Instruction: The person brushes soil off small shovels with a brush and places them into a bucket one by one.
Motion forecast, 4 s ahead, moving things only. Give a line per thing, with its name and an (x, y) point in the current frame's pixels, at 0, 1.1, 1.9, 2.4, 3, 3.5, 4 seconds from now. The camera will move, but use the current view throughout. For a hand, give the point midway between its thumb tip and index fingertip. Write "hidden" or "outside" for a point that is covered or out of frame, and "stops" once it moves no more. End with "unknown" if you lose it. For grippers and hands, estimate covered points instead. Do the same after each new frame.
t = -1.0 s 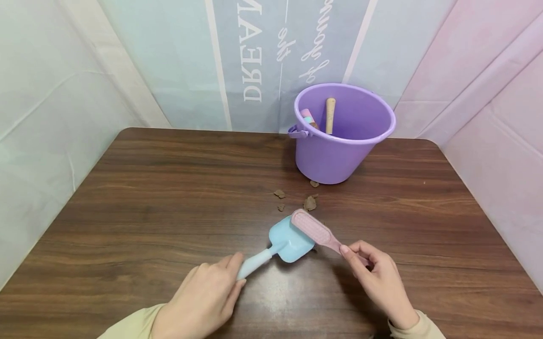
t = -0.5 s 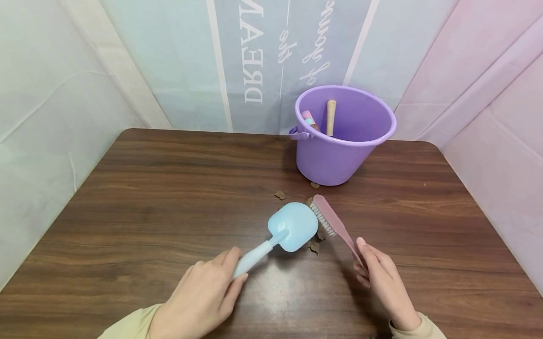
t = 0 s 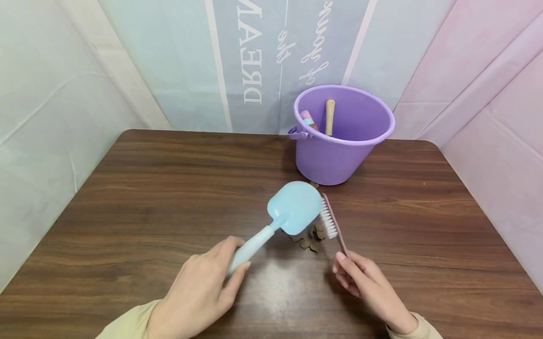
light blue plastic shovel: (279, 221) (290, 235) (300, 235) (296, 236) (293, 235) (291, 178) (316, 124)
pink scrub brush: (334, 228) (338, 227) (323, 255) (332, 248) (345, 223) (348, 224) (341, 228)
left hand: (249, 261) (255, 271) (267, 269) (262, 270) (258, 270) (258, 213) (279, 152)
right hand: (344, 267) (342, 259) (331, 278) (338, 270) (351, 256) (353, 252) (347, 257)

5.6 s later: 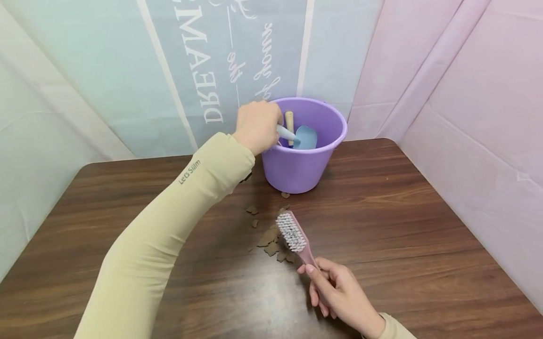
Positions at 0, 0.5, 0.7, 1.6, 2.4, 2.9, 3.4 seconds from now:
light blue plastic shovel: (296, 137) (292, 141) (293, 141) (284, 142) stops
pink scrub brush: (299, 245) (297, 248) (296, 249) (294, 250) (310, 237) (314, 239) (308, 233)
left hand: (279, 130) (280, 133) (280, 134) (272, 135) (226, 213) (199, 234) (187, 237)
right hand: (308, 277) (307, 279) (306, 280) (304, 281) (318, 264) (321, 260) (323, 251)

